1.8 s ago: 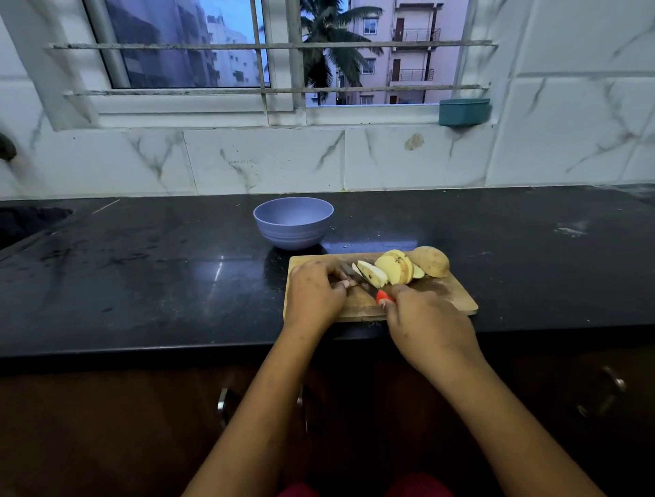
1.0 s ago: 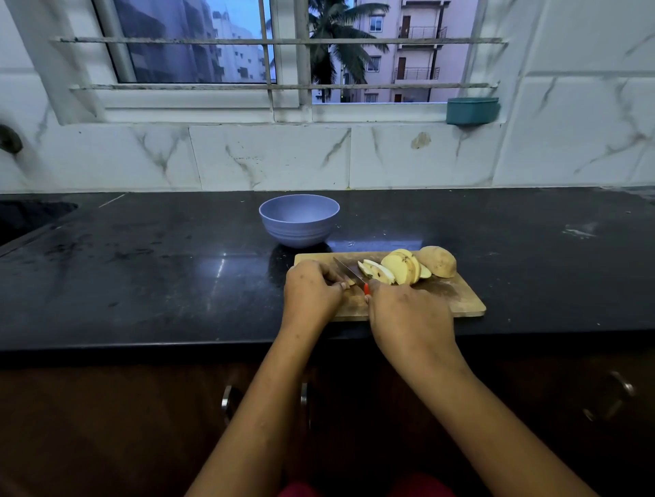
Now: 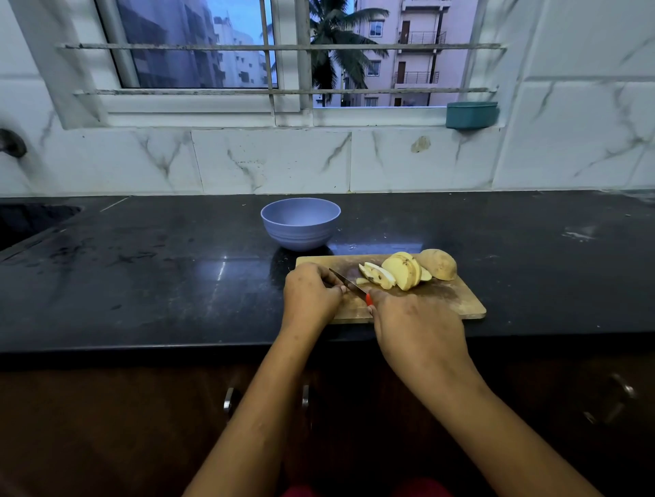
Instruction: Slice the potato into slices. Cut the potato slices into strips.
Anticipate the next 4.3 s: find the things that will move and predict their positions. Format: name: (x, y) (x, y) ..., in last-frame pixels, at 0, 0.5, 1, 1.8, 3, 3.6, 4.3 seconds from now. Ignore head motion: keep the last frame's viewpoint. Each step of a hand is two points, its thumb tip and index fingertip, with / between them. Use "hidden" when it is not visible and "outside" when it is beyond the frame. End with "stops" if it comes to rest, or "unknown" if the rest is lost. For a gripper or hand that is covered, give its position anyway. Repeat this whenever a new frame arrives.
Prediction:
knife with orange-red handle: (357, 290) (356, 287) (368, 300) (351, 293) (414, 241) (422, 237) (423, 238)
left hand: (341, 285)/(343, 287) (342, 284)/(344, 288) (342, 283)/(339, 291) (333, 287)/(335, 294) (354, 267)/(352, 264) (363, 274)/(364, 269) (363, 274)/(362, 264)
right hand: (379, 296)/(366, 277) (377, 293)/(365, 275) (387, 313)/(375, 288) (370, 300)/(360, 285) (427, 258)/(420, 251) (437, 263)/(427, 252) (437, 262)/(426, 252)

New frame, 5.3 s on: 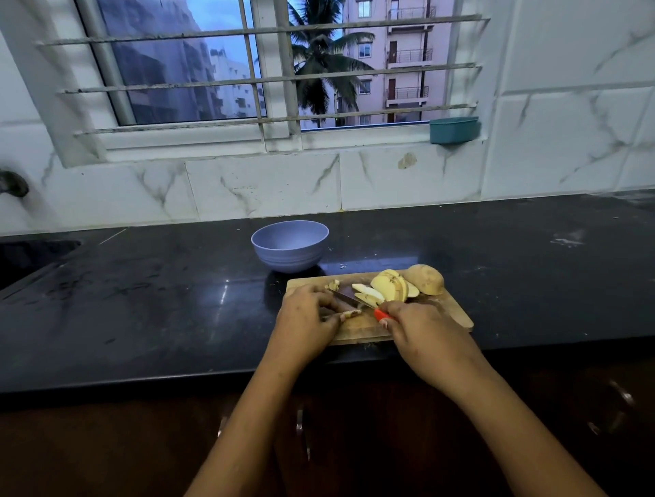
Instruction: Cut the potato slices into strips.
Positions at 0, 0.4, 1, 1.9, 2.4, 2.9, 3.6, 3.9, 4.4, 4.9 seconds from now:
knife with orange-red handle: (366, 307) (362, 313) (353, 314) (345, 311) (345, 312) (364, 298) (338, 287) (357, 289) (363, 317) (346, 308)
potato strip: (350, 314) (349, 313) (346, 314) (339, 314) (334, 313) (337, 312) (325, 314) (325, 314) (339, 311) (338, 312)
left hand: (344, 312)/(343, 309) (345, 314)/(338, 315) (342, 314)/(341, 311) (335, 312)/(341, 310) (332, 311)/(337, 311) (348, 307)/(349, 291) (285, 284)/(284, 284) (281, 297)/(297, 287) (340, 302)/(343, 300) (343, 310)/(345, 308)
right hand: (380, 308)/(372, 296) (377, 316)/(363, 291) (377, 324)/(352, 286) (368, 346)/(353, 297) (368, 347)/(355, 302) (380, 314)/(368, 286) (353, 297)/(338, 280) (372, 302)/(357, 284) (379, 327)/(364, 301) (371, 333)/(351, 300)

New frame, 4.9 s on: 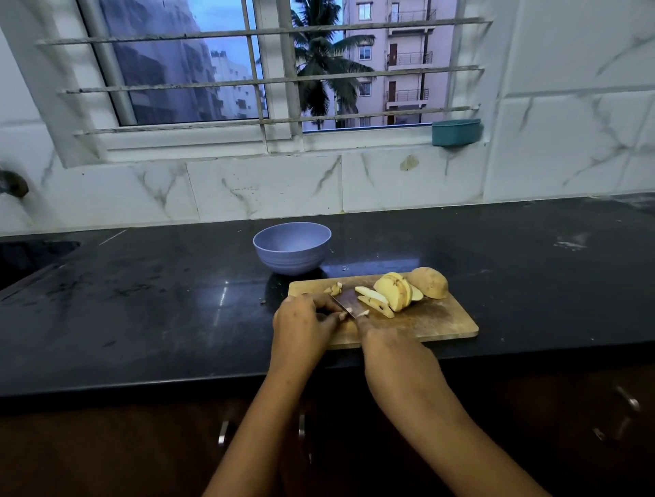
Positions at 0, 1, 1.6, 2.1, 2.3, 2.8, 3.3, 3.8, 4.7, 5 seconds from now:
knife with orange-red handle: (350, 312) (340, 318) (364, 280) (400, 260) (400, 261) (401, 262) (388, 274) (371, 322) (342, 309) (344, 314)
potato strip: (376, 306) (376, 306) (376, 306) (376, 306) (376, 306) (382, 309) (357, 322) (355, 321) (343, 321) (342, 320)
left hand: (346, 314)/(348, 312) (331, 310)/(331, 310) (341, 312)/(336, 315) (380, 314)/(358, 310) (356, 299)/(348, 299) (372, 305)/(371, 298) (347, 326)/(343, 318) (357, 320)/(351, 319) (344, 323)/(344, 321) (342, 322)/(341, 319)
right hand: (375, 337)/(355, 303) (364, 340)/(346, 295) (379, 291)/(367, 271) (415, 281)/(405, 262) (417, 282)/(406, 263) (418, 282)/(407, 263) (407, 290)/(393, 271) (395, 332)/(369, 287) (372, 325)/(348, 282) (377, 339)/(352, 296)

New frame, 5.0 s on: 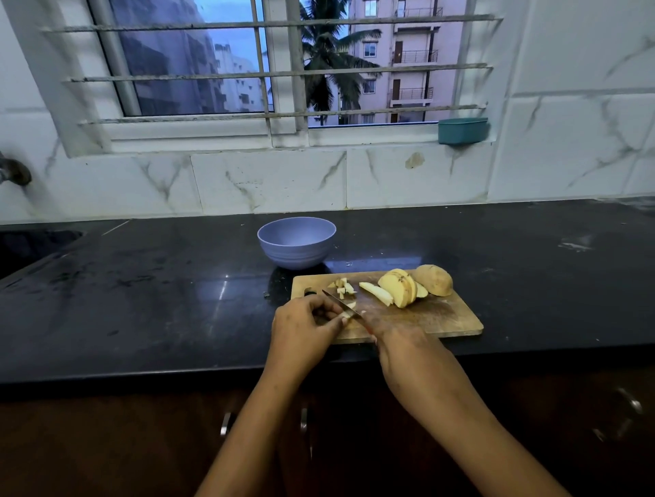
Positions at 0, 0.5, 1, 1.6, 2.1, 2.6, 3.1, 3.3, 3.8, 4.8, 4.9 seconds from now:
knife with orange-red handle: (349, 309) (346, 296) (345, 308) (347, 311) (347, 309) (345, 306) (397, 262) (401, 261) (411, 260) stops
potato strip: (377, 293) (377, 293) (377, 293) (377, 293) (377, 293) (377, 293) (377, 293) (377, 293) (377, 293) (388, 304) (389, 307)
left hand: (346, 317)/(346, 314) (349, 314)/(337, 317) (341, 316)/(338, 320) (340, 313)/(339, 312) (335, 318)/(335, 311) (335, 319)/(328, 310) (334, 293)/(342, 286) (379, 302)/(374, 296) (370, 292)/(377, 278) (394, 304)/(395, 294) (395, 306)/(400, 296)
right hand: (382, 334)/(357, 291) (378, 318)/(358, 270) (375, 332)/(351, 292) (374, 338)/(349, 295) (374, 332)/(351, 291) (369, 322)/(345, 286) (413, 288)/(405, 258) (416, 284)/(407, 259) (425, 286)/(418, 259) stops

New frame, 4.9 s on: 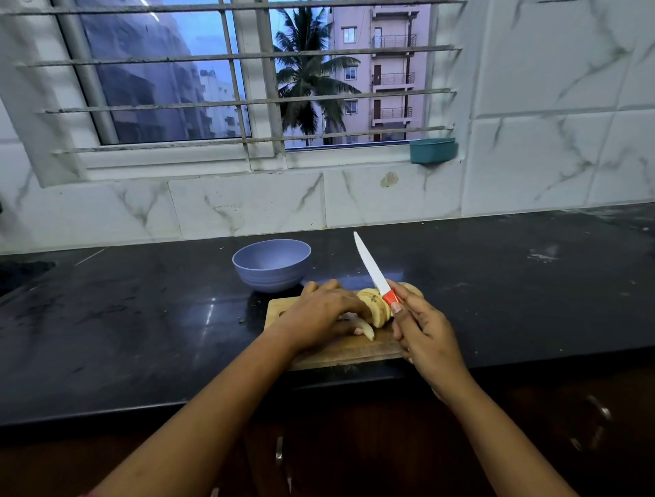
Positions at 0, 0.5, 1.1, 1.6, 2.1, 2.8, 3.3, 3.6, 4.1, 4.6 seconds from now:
knife with orange-red handle: (380, 281) (380, 283) (330, 332) (336, 317) (336, 335) (312, 325) (312, 331) (315, 323) (311, 330) (307, 333)
potato strip: (361, 327) (365, 335) (292, 331) (308, 326) (313, 330) (310, 331) (309, 333) (310, 333) (307, 335) (303, 337)
left hand: (367, 326)/(372, 316) (365, 322)/(369, 316) (287, 325)/(286, 320) (312, 322)/(308, 317) (314, 333)/(318, 326) (307, 337)/(309, 331) (310, 337)/(301, 333) (308, 340)/(300, 334) (301, 340)/(296, 336) (300, 338)/(294, 333)
right hand: (393, 303)/(385, 280) (392, 304)/(385, 280) (340, 327)/(329, 314) (353, 323)/(340, 302) (364, 353)/(340, 298) (349, 359)/(324, 308) (340, 367)/(320, 314) (352, 362)/(322, 310) (347, 377)/(322, 317) (343, 373)/(317, 317)

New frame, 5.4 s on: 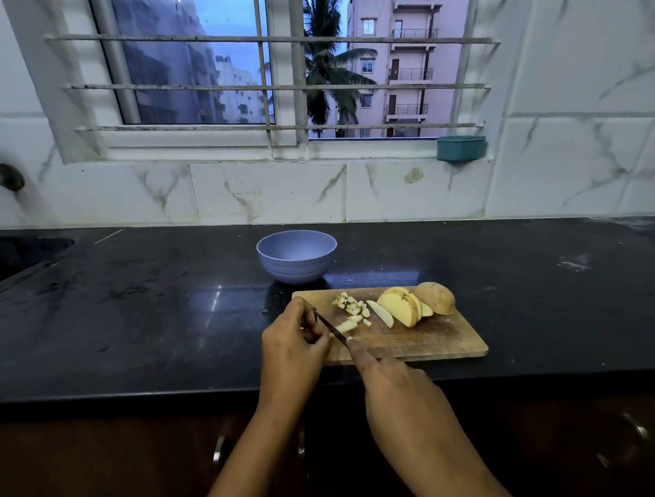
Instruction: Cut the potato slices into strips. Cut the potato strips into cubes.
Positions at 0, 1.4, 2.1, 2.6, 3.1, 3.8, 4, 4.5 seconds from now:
knife with orange-red handle: (336, 332) (372, 306) (409, 275) (412, 273) (414, 276) (373, 318) stops
potato strip: (381, 314) hidden (387, 318) (398, 319) (381, 287) (336, 314) (341, 319) (344, 320)
left hand: (321, 333)/(316, 331) (327, 304)/(329, 297) (391, 319)/(376, 303) (392, 318)/(381, 313) (371, 287)/(371, 278) (332, 309)/(339, 303) (338, 306)/(344, 302) (342, 317)/(346, 305)
right hand: (372, 377)/(347, 318) (395, 313)/(369, 293) (426, 295)/(413, 270) (428, 294)/(416, 271) (429, 295)/(417, 271) (397, 319)/(374, 297) (391, 319)/(374, 296) (386, 324)/(370, 294)

